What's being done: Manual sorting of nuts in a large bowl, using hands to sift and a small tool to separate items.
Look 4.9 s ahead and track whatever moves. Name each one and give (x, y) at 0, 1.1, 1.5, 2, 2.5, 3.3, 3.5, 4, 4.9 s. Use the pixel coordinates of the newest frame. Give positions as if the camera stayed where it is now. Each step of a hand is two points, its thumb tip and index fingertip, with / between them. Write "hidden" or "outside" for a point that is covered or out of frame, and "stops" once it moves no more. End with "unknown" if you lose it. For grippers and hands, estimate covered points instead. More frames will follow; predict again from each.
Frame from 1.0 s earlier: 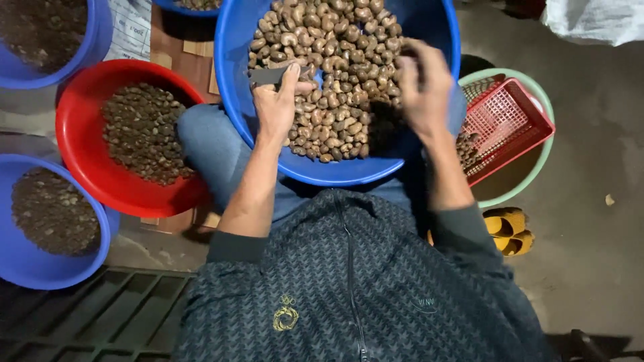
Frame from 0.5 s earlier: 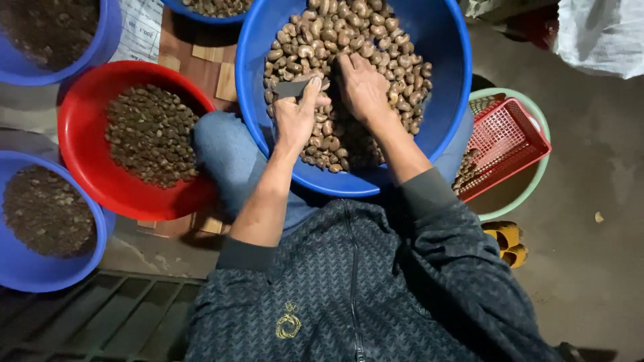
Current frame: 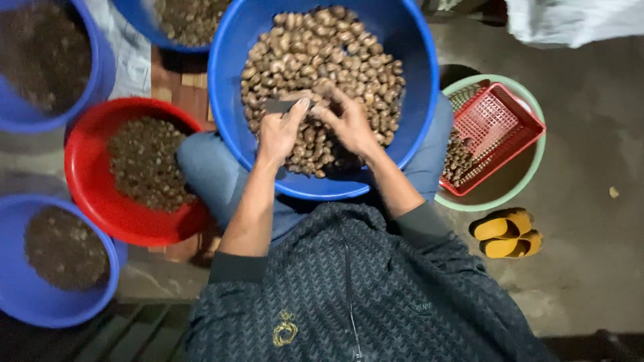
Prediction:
left hand: (313, 95)/(309, 97) (316, 105)/(316, 102) (308, 104)/(310, 101) (306, 98)/(308, 95) (306, 97)/(307, 91) (304, 100)/(305, 103) (300, 99)/(304, 98) (309, 100)/(307, 105) (310, 98)/(308, 98)
right hand: (314, 110)/(317, 93) (312, 117)/(317, 100) (314, 114)/(316, 101) (318, 106)/(314, 91) (321, 99)/(316, 81) (318, 107)/(322, 87) (320, 107)/(325, 92) (312, 115)/(324, 101) (319, 108)/(323, 105)

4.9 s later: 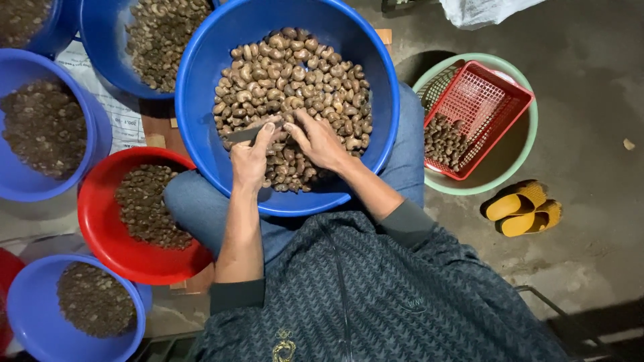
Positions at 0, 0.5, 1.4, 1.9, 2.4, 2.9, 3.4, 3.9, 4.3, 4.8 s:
small dark knife: (245, 135) (242, 136) (218, 136) (220, 133) (249, 130) (240, 133) (240, 135) (251, 135) stops
left hand: (275, 121)/(276, 121) (265, 120)/(270, 124) (229, 120)/(237, 109) (229, 111)/(246, 109) (274, 111)/(280, 118) (268, 114)/(273, 119) (269, 114)/(274, 116) (273, 121)/(274, 121) stops
right hand: (287, 129)/(291, 125) (349, 99)/(348, 88) (301, 114)/(289, 98) (280, 133)/(276, 120) (289, 106)/(282, 110) (282, 116)/(274, 103) (277, 121)/(273, 110) (279, 130)/(280, 113) (282, 135)/(280, 117) (281, 137)/(281, 118)

